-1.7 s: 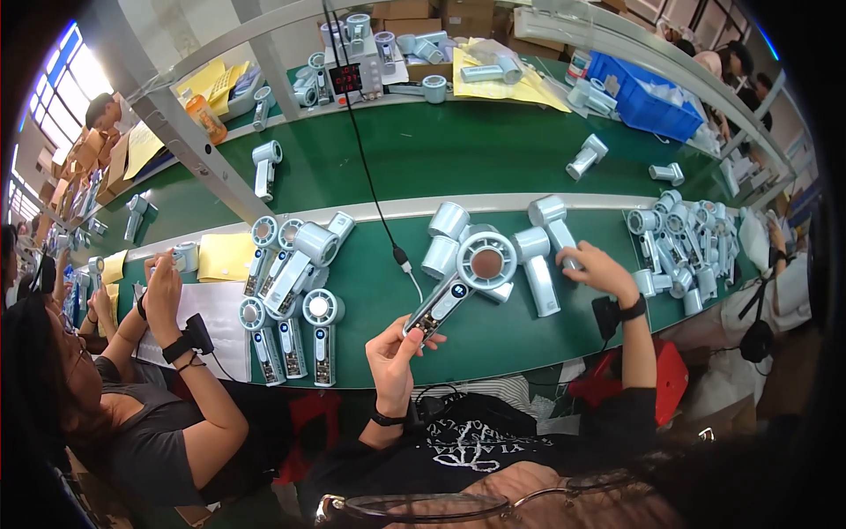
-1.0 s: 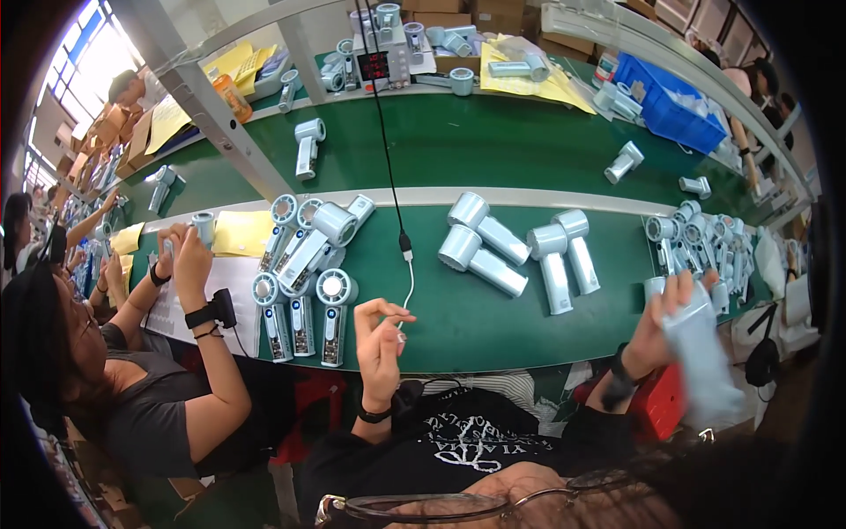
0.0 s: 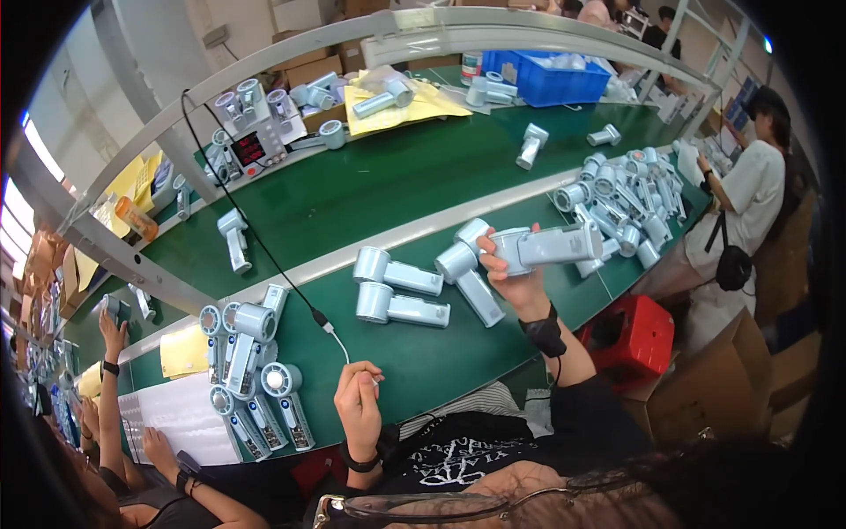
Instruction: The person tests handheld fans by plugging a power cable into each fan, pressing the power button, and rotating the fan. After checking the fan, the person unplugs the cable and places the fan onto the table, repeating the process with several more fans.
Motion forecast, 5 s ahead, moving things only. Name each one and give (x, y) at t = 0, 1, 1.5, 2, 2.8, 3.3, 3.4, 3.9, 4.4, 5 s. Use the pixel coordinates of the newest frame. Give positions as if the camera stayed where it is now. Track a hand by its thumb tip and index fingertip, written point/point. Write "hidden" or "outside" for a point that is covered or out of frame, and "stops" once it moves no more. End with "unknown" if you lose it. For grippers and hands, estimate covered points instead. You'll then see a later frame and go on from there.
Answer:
white charging cable with black lead: (340, 344) (334, 351) (334, 354) (380, 347) (377, 346) (372, 352) (371, 351) (366, 346) (353, 358) (337, 347)
light blue handheld fan: (542, 247) (486, 176) stops
light blue handheld fan: (234, 238) (247, 229) (249, 254) (445, 321) (458, 328) (467, 360) (466, 364) (467, 380) (490, 373) (597, 328)
left hand: (363, 372)/(377, 379) (345, 389)/(362, 396) (358, 389)/(374, 394) (452, 368)/(453, 368) (438, 384)/(441, 385) (421, 394)/(430, 401) (415, 390)/(427, 399) (398, 389)/(406, 406) (363, 407)/(378, 419) (354, 377)/(368, 389)
right hand: (537, 224)/(491, 228) (260, 243)/(280, 228) (349, 240)/(339, 211) (471, 311)/(438, 291) (450, 366)/(448, 304) (485, 375)/(495, 295) (480, 379)/(492, 306) (475, 396)/(522, 347) (527, 391)/(567, 326) (655, 335)/(647, 256)

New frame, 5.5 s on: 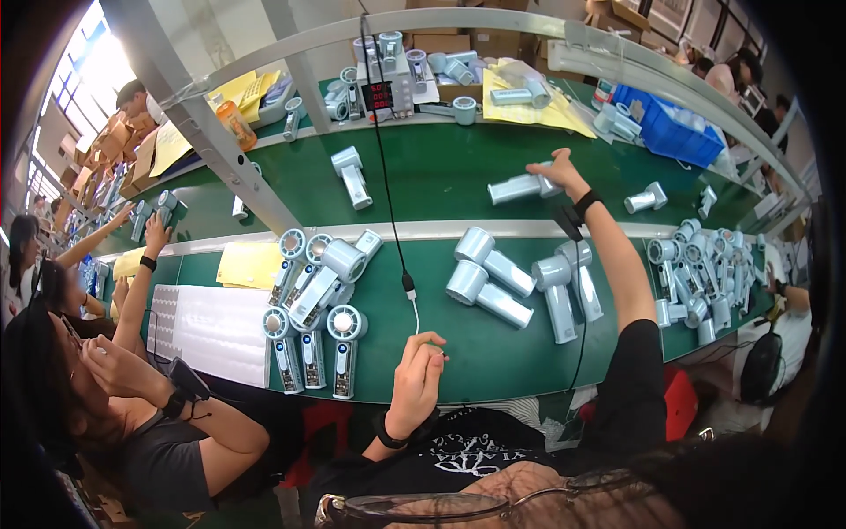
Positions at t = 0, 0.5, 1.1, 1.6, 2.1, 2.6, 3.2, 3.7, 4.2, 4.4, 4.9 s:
white charging cable with black lead: (415, 312) (412, 314) (413, 327) (460, 326) (448, 327) (448, 325) (448, 328) (446, 322) (429, 319) stops
light blue handheld fan: (525, 188) (643, 192) stops
light blue handheld fan: (352, 176) (351, 168) (474, 201) (567, 314) (562, 314) (549, 318) (552, 358) (545, 373) (660, 361) (668, 364) (657, 299)
left hand: (437, 354)/(442, 362) (414, 353)/(422, 361) (449, 362)/(456, 373) (519, 362)/(518, 363) (502, 360)/(500, 368) (495, 370)/(493, 372) (482, 376)/(485, 387) (461, 368)/(465, 387) (418, 357)/(423, 377) (425, 356)/(433, 372) (440, 353)/(449, 363)
right hand: (527, 166)/(549, 150) (363, 193)/(386, 177) (509, 224)/(508, 206) (563, 310)/(529, 292) (541, 330)/(529, 303) (514, 357)/(531, 300) (544, 382)/(584, 315) (535, 391)/(591, 352) (668, 384)/(740, 353) (697, 407)/(740, 326) (661, 282)/(636, 240)

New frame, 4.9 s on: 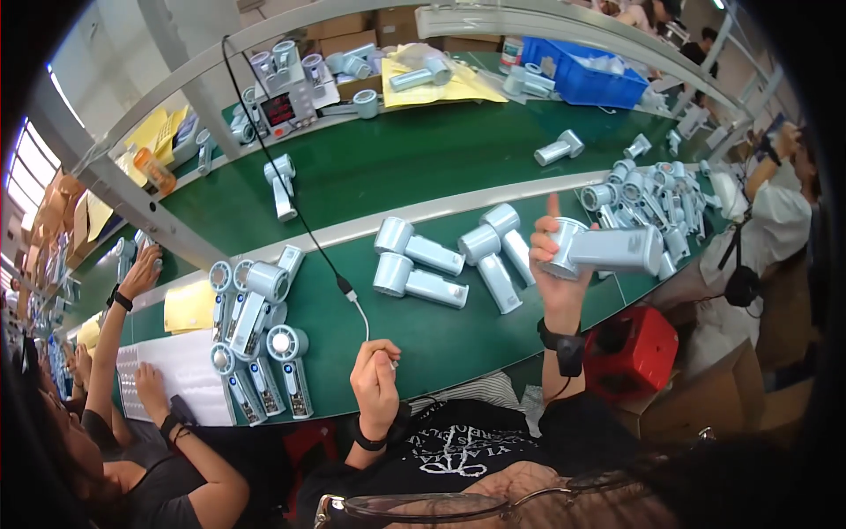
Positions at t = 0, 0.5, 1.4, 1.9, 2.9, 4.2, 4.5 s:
white charging cable with black lead: (364, 317) (360, 314) (354, 313) (358, 319) (390, 326) (374, 323) (374, 322)
light blue handheld fan: (598, 249) (505, 204) (462, 150) stops
light blue handheld fan: (282, 185) (282, 185) (282, 185) (300, 179) (460, 320) (464, 332) (466, 350)
left hand: (380, 353)/(394, 360) (376, 346)/(391, 351) (357, 344)/(371, 350) (358, 358)/(371, 366) (455, 354)/(457, 353) (416, 370)/(423, 378) (402, 364)/(418, 374)
right hand: (599, 230)/(563, 193) (515, 181)/(486, 128) (362, 161)/(385, 155) (359, 193)/(350, 159) (484, 298)/(457, 270) (481, 343)/(499, 268) (474, 366)/(499, 305)

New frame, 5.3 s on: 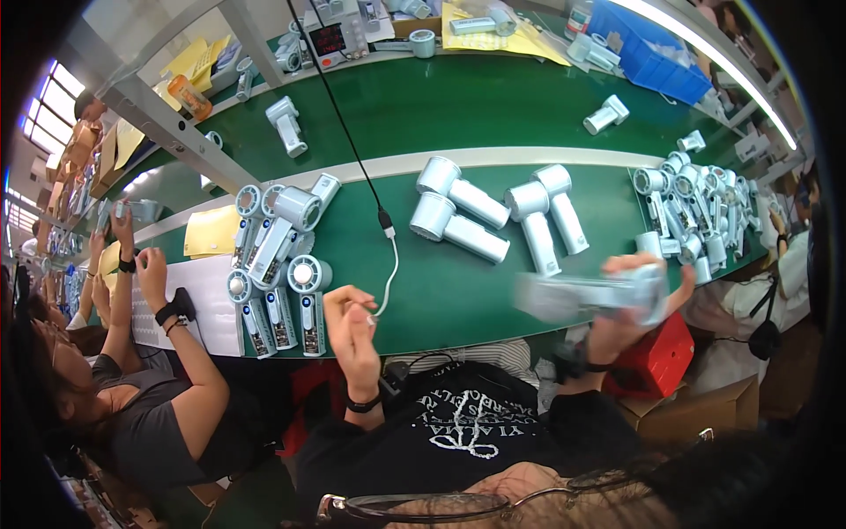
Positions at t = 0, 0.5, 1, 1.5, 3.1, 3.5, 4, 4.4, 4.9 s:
white charging cable with black lead: (394, 266) (388, 256) (391, 257) (389, 254) (377, 261) (419, 271) (423, 270) (423, 271) (424, 263)
light blue handheld fan: (598, 294) (697, 349) (588, 251) (585, 195) (549, 104) stops
light blue handheld fan: (287, 126) (287, 126) (287, 126) (287, 126) (386, 99) (511, 243) (532, 267) (545, 260) (543, 312)
left hand: (382, 308)/(395, 313) (393, 300)/(407, 307) (407, 297)/(418, 307) (403, 288)/(414, 302) (404, 300)/(418, 309) (485, 310)/(488, 317) (489, 306)/(489, 313) (480, 308)/(475, 320) (458, 329)/(455, 338)
right hand: (628, 319)/(667, 256) (713, 352)/(730, 259) (591, 267)/(668, 212) (606, 191)/(597, 121) (447, 160)/(444, 128) (529, 236)/(495, 211) (499, 269)/(496, 241) (483, 282)/(504, 248) (545, 319)/(587, 236)

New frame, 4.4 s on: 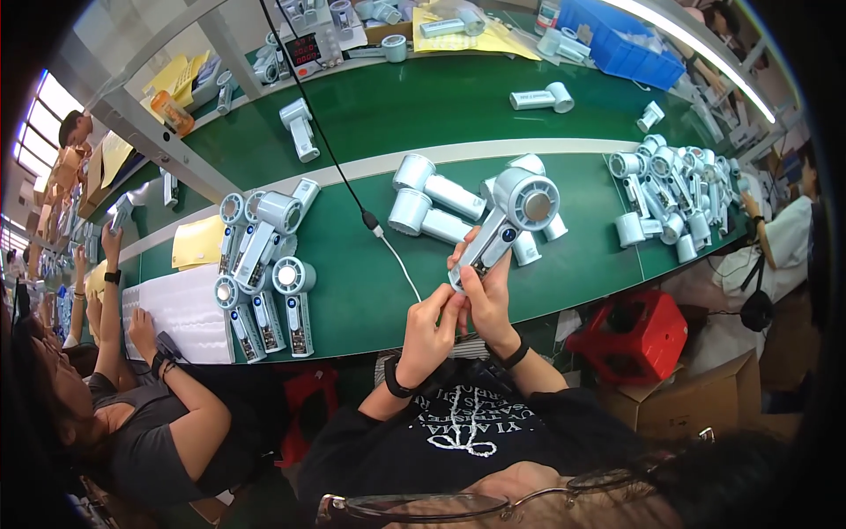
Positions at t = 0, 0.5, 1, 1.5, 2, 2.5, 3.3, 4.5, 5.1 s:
white charging cable with black lead: (400, 263) (400, 255) (396, 249) (396, 250) (378, 258) (363, 250) (361, 247) (389, 263) (392, 263)
light blue handheld fan: (506, 225) (505, 270) (499, 279) (492, 281) (601, 301) (683, 301) (506, 111) (530, 83) (530, 83)
light blue handheld fan: (299, 128) (299, 128) (299, 128) (299, 128) (299, 128) (299, 128) (299, 128) (463, 196) (467, 222)
left hand: (459, 296)/(456, 309) (438, 316)/(437, 328) (421, 297)/(432, 306) (414, 295)/(431, 306) (366, 309)/(380, 326) (385, 292)/(395, 300) (382, 285)/(390, 291) (455, 296)/(461, 303) (458, 298)/(459, 305)
right hand: (459, 269)/(477, 234) (523, 297)/(558, 213) (503, 314)/(537, 250) (496, 316)/(540, 255) (660, 327)/(672, 248) (661, 281)/(669, 230) (516, 96)/(540, 79) (488, 235)/(455, 194) (489, 247)/(460, 208)

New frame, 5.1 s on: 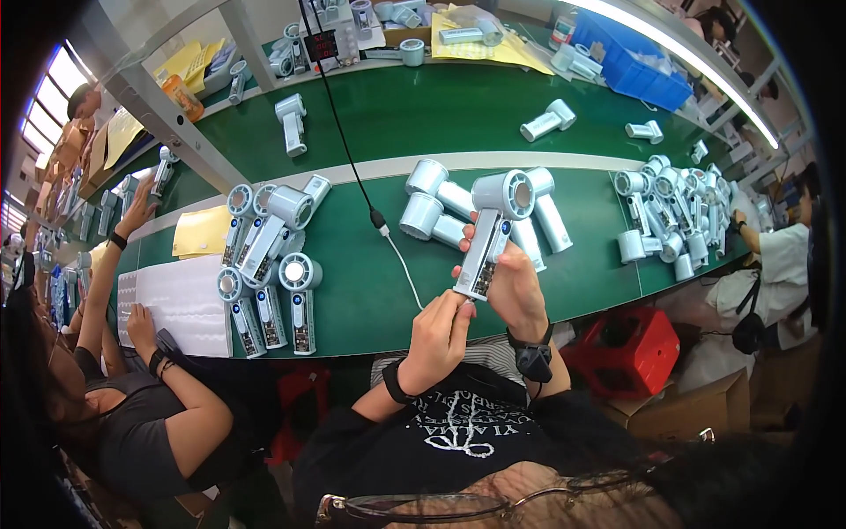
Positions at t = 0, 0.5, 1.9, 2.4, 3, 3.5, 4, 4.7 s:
white charging cable with black lead: (403, 266) (401, 262) (383, 265) (358, 268) (380, 274) (375, 259) (370, 262) (361, 295)
light blue handheld fan: (493, 230) (500, 232) (372, 240) (400, 257) (466, 285) (639, 321) (507, 134) (485, 114)
light blue handheld fan: (291, 123) (291, 123) (351, 107) (350, 174) (358, 189) stops
left hand: (467, 304)/(467, 311) (461, 299)/(458, 306) (338, 294)/(355, 293) (346, 318)/(372, 312) (391, 314)/(414, 321) (373, 303)/(388, 315) (374, 306)/(391, 312) (347, 386)/(365, 396)
right hand: (501, 255)/(473, 216) (474, 266)/(486, 216) (349, 135)/(347, 126) (367, 205)/(362, 195) (489, 326)/(481, 218) (671, 349)/(687, 238) (525, 118)/(553, 86) (380, 177)/(398, 157)

